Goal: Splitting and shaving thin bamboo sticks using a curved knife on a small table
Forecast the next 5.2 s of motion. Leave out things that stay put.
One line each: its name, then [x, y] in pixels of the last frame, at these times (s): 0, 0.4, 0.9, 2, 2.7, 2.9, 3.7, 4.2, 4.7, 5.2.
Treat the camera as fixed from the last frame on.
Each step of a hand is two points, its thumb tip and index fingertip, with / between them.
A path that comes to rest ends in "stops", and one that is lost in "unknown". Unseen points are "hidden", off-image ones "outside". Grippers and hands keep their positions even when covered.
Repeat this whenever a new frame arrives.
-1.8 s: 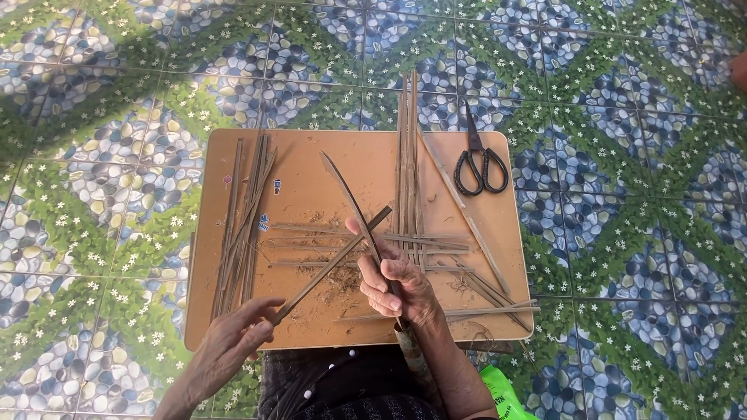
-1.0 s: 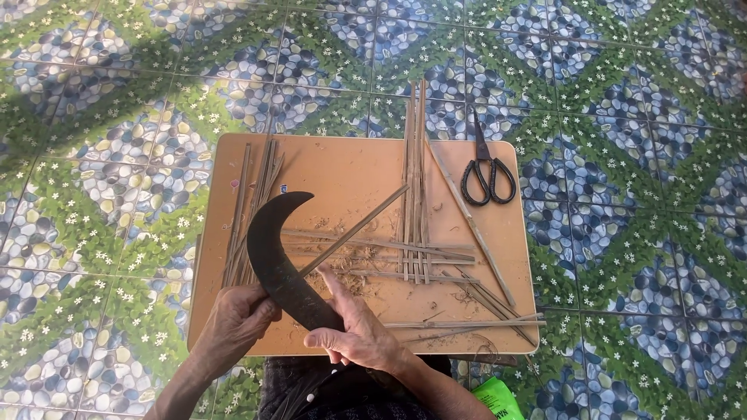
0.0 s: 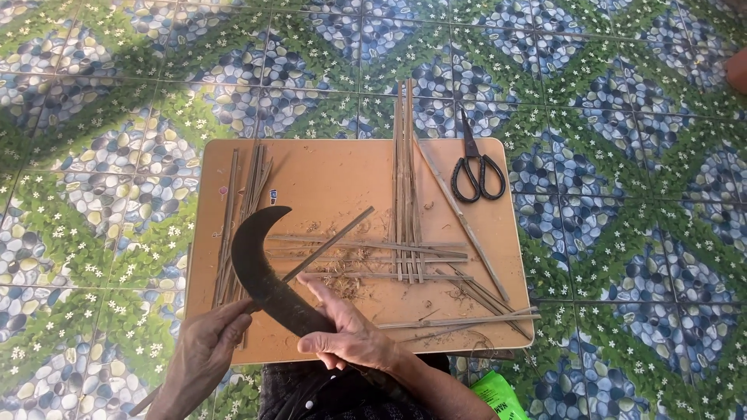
curved hooked knife: [292, 310] [313, 296] [390, 257] [321, 288] [304, 299] [343, 274] [366, 266] [400, 248] [332, 283] [297, 316]
thin bamboo stick: [257, 303] [259, 304] [251, 302] [264, 309] [256, 306] [251, 319] [244, 328] [233, 331] [282, 286] [293, 283]
left hand: [246, 322]/[255, 307] [241, 327]/[249, 312] [232, 314]/[243, 301] [250, 319]/[257, 328] [242, 316]/[249, 330] [238, 328]/[246, 344] [230, 333]/[239, 350] [218, 342]/[230, 350] [268, 295]/[280, 293] [264, 315]/[275, 304]
right hand: [309, 342]/[300, 269] [321, 331]/[314, 263] [388, 274]/[371, 228] [321, 317]/[319, 264] [314, 326]/[306, 271] [338, 302]/[333, 250] [355, 289]/[351, 242] [403, 260]/[384, 220] [345, 316]/[318, 258] [310, 351]/[290, 290]

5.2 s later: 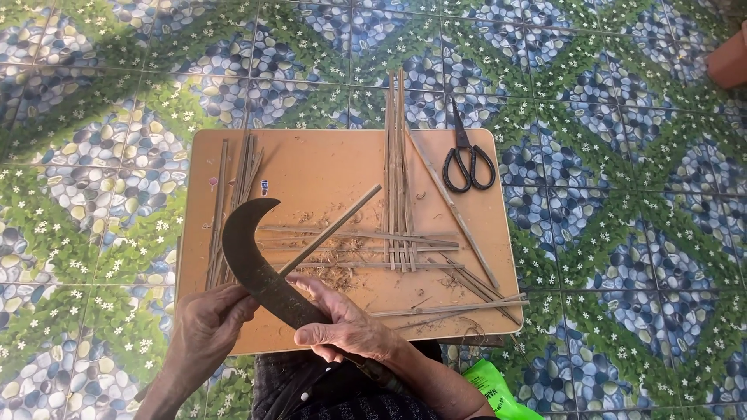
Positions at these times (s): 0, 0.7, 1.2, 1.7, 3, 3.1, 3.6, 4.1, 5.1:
curved hooked knife: [288, 303] [289, 300] [327, 269] [347, 261] [319, 277] [333, 266] [380, 241] [315, 284] [347, 256]
thin bamboo stick: [284, 271] [247, 298] [239, 309] [240, 319] [222, 328] [223, 331] [215, 336] [249, 302] [218, 328]
left hand: [255, 304]/[265, 292] [235, 315]/[241, 305] [230, 322]/[237, 316] [223, 332]/[229, 324] [209, 347]/[212, 337] [206, 351]/[210, 345] [196, 357]/[203, 350] [233, 319]/[246, 302] [202, 342]/[210, 327]
right hand: [303, 337]/[281, 277] [306, 326]/[285, 272] [325, 302]/[309, 251] [341, 283]/[329, 236] [322, 301]/[302, 256] [332, 286]/[315, 241] [377, 252]/[366, 211] [324, 316]/[302, 252] [341, 277]/[337, 224]

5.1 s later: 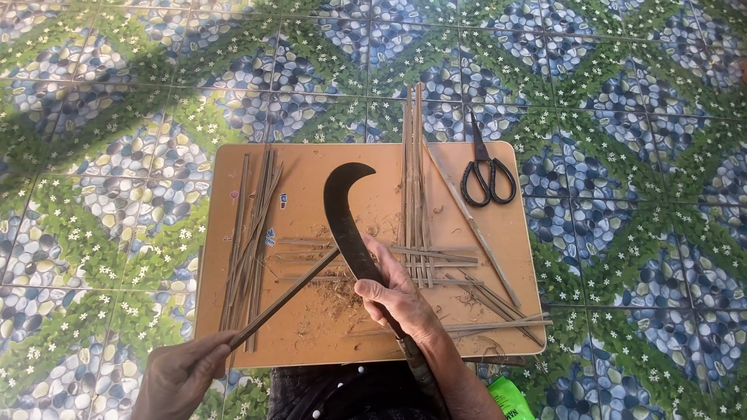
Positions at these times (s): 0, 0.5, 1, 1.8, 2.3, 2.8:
curved hooked knife: [364, 267] [394, 252] [377, 261] [303, 319] [337, 288] [311, 309]
thin bamboo stick: [240, 337] [245, 336] [286, 274] [304, 282] [287, 301] [312, 274]
left hand: [225, 351]/[234, 337] [231, 350]/[240, 336] [266, 297]/[280, 280] [273, 300]/[293, 310] [268, 316]/[289, 298] [261, 321]/[284, 312]
right hand: [358, 289]/[354, 235] [391, 268]/[378, 223] [400, 308]/[362, 250] [317, 357]/[309, 278] [338, 324]/[334, 256] [329, 342]/[313, 274]

